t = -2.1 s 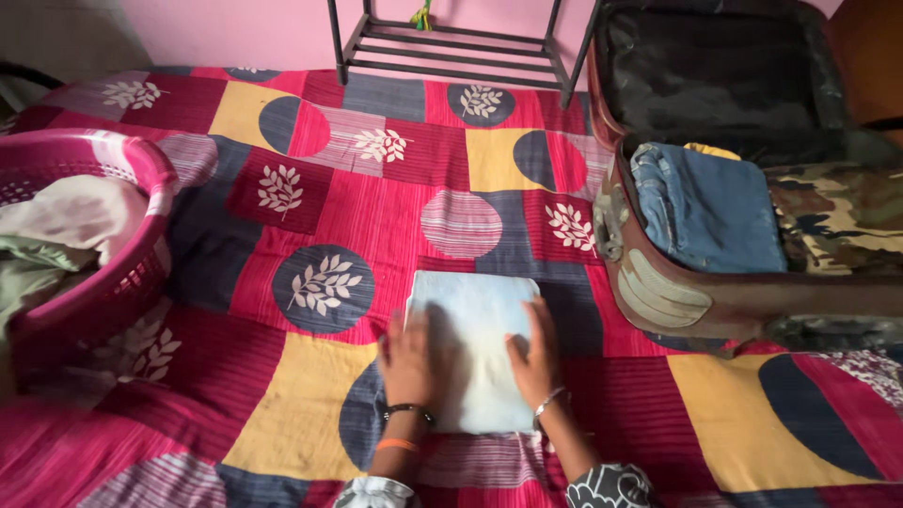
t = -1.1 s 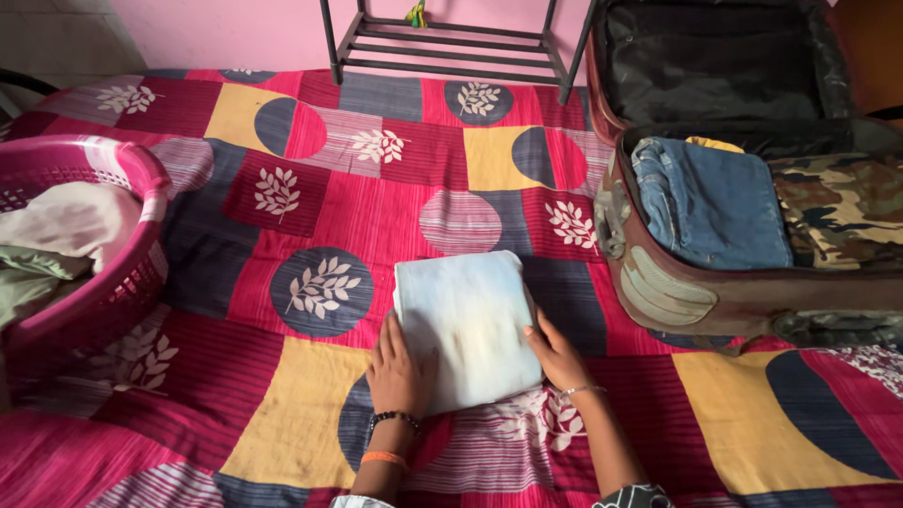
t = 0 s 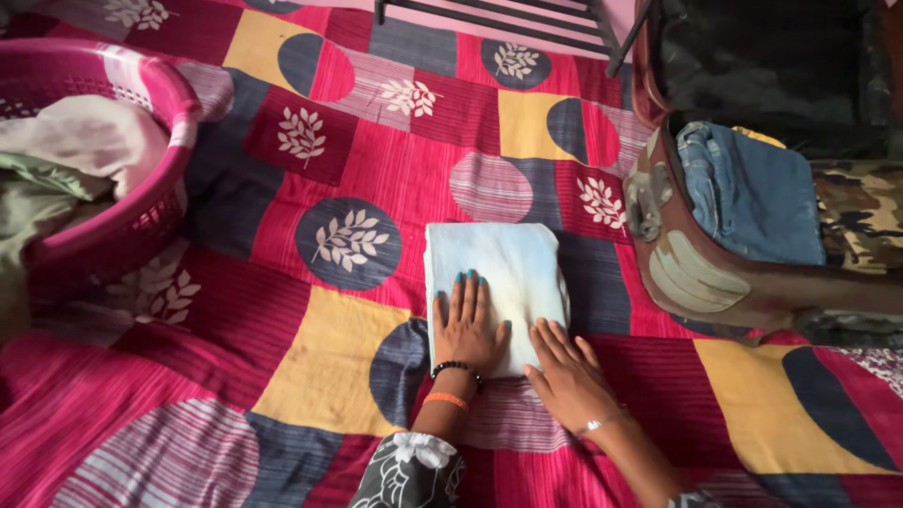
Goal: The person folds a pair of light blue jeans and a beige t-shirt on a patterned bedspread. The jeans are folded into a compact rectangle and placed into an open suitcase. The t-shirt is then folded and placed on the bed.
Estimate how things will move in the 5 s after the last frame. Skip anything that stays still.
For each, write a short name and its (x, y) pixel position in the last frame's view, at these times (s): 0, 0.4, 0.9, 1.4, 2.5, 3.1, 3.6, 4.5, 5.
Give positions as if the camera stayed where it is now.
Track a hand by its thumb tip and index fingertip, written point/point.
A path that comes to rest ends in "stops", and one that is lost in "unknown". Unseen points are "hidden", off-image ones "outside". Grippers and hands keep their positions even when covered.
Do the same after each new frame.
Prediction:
left hand: (507, 324)/(479, 277) (505, 323)/(481, 277) (510, 318)/(487, 275) (492, 295)/(461, 248) (486, 287)/(452, 244) (486, 304)/(456, 260) (488, 396)/(462, 314) (449, 345)/(425, 295) (465, 352)/(436, 306)
right hand: (529, 365)/(535, 325) (512, 302)/(509, 267) (514, 267)/(520, 231) (513, 269)/(519, 232) (529, 264)/(552, 229) (533, 295)/(556, 252) (539, 361)/(554, 312) (505, 346)/(499, 313) (531, 322)/(505, 289)

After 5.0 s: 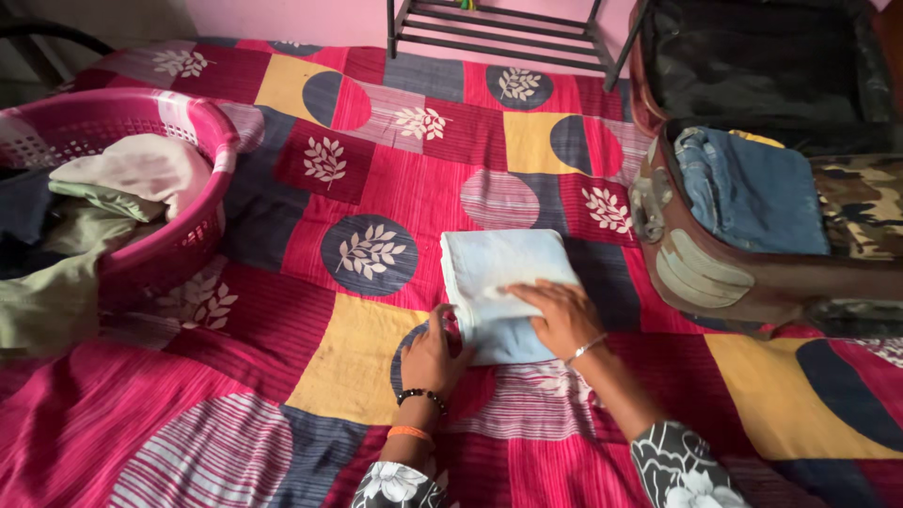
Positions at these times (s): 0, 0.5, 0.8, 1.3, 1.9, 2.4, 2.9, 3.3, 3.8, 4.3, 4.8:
left hand: (474, 352)/(445, 309) (478, 355)/(444, 303) (471, 365)/(456, 295) (453, 348)/(462, 322) (472, 372)/(473, 344) (517, 336)/(499, 293) stops
right hand: (534, 321)/(508, 290) (530, 322)/(498, 293) (522, 356)/(495, 317) (570, 348)/(546, 305) (581, 357)/(551, 316) (514, 319)/(521, 279) (525, 348)/(527, 312) (529, 273)/(536, 244) (574, 278)/(566, 268) (555, 282)/(570, 247) (548, 293)/(564, 265)

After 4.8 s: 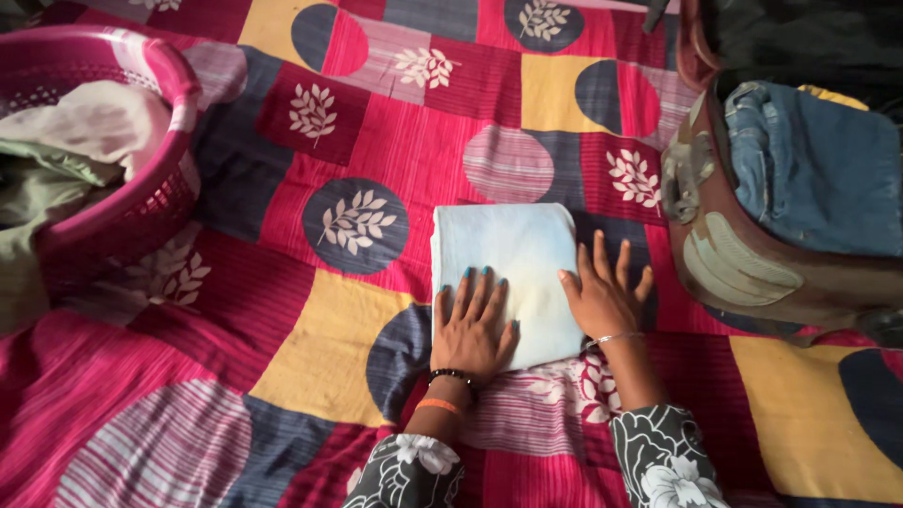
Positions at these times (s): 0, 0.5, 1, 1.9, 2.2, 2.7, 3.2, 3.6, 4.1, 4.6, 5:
light blue jeans: (508, 285) (508, 285) (506, 284) (527, 213) (475, 318) (465, 313) stops
left hand: (511, 326)/(500, 279) (511, 323)/(499, 280) (457, 278)/(424, 272) (484, 252)/(492, 214) (483, 366)/(495, 329) (411, 301)/(377, 283) (418, 310)/(396, 292) (421, 300)/(394, 278) (411, 297)/(392, 277) (400, 292)/(361, 268) (394, 295)/(384, 289)
right hand: (556, 274)/(578, 242) (532, 286)/(548, 249) (559, 266)/(569, 257) (636, 244)/(604, 225) (595, 263)/(571, 253) (533, 298)/(545, 256) (490, 326)/(501, 275) (490, 325)/(499, 274) (421, 371)/(418, 318) (539, 302)/(553, 263) (539, 301)/(545, 266)

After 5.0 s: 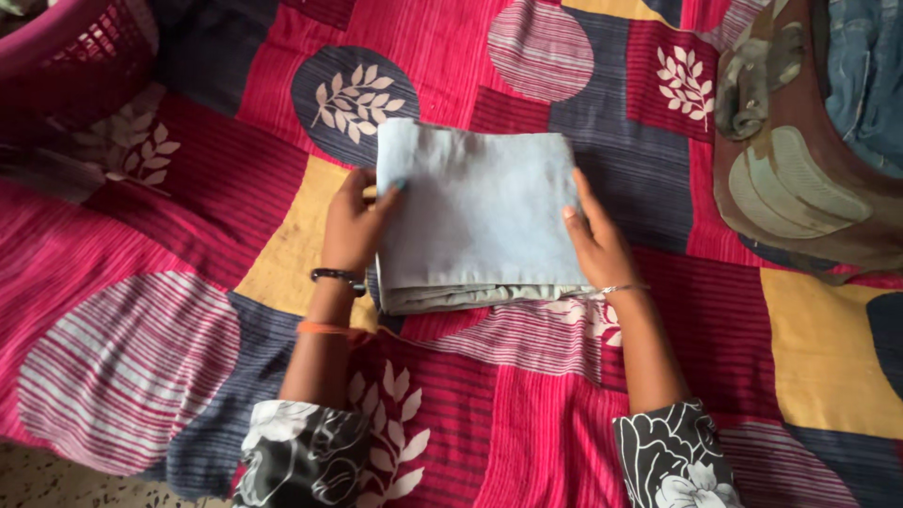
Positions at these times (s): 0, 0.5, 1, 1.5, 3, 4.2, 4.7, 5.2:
light blue jeans: (480, 214) (484, 222) (485, 221) (482, 227) outside outside outside (902, 80)
left hand: (398, 190)/(386, 182) (413, 198)/(372, 138) (464, 241)/(433, 170) (407, 212)/(381, 206) (877, 305)/(871, 274) outside (873, 110)/(875, 35) (877, 100)/(864, 33)
right hand: (565, 214)/(577, 174) (566, 218)/(575, 180) (566, 220)/(578, 182) (577, 221)/(585, 196) outside outside (863, 85)/outside (859, 105)/(893, 56)

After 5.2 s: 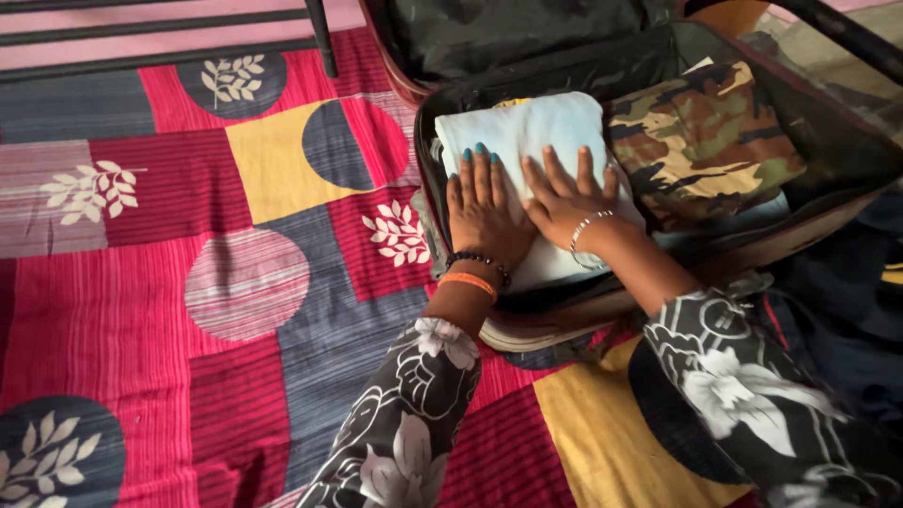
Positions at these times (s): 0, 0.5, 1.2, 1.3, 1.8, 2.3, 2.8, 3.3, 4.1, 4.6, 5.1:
light blue jeans: (531, 188) (535, 184) (573, 188) stops
left hand: (529, 203)/(489, 155) (523, 231)/(494, 179) (312, 443)/(224, 319) (226, 498)/(104, 373) outside outside outside outside outside/(179, 507) outside/(183, 497) outside/(265, 483)
right hand: (525, 203)/(525, 156) (522, 223)/(525, 182) (273, 428)/(261, 320) (183, 479)/(163, 361) outside outside outside outside (434, 394)/(434, 358) (421, 414)/(408, 389) (448, 425)/(461, 373)

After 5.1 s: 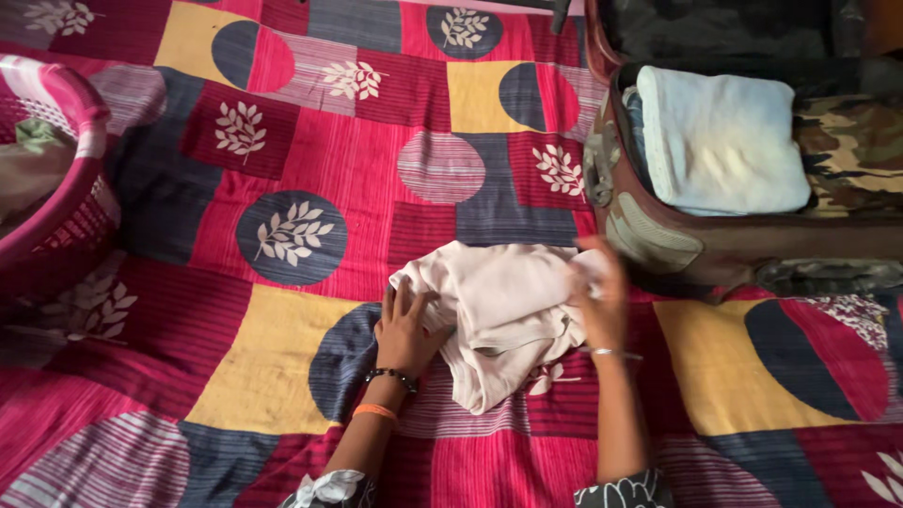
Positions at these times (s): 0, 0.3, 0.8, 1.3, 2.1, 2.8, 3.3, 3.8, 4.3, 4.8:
beige t-shirt: (501, 313) (504, 318) (443, 267) (436, 272) (429, 262) (437, 285) (464, 296) (445, 329) (469, 359) (432, 183)
left hand: (448, 329)/(432, 291) (429, 313)/(421, 292) (225, 224)/(201, 214) (415, 344)/(376, 297) (346, 307)/(337, 269) (235, 241)/(237, 202) (211, 246)/(231, 175) (244, 270)/(254, 241) (351, 354)/(352, 321) (291, 192)/(287, 151)
right hand: (569, 286)/(591, 251) (532, 313)/(530, 277) (664, 240)/(671, 223) (538, 321)/(546, 289) (471, 297)/(482, 266) (612, 286)/(622, 255) (721, 252)/(739, 227) (643, 303)/(643, 267) (590, 348)/(570, 324) (603, 178)/(597, 172)

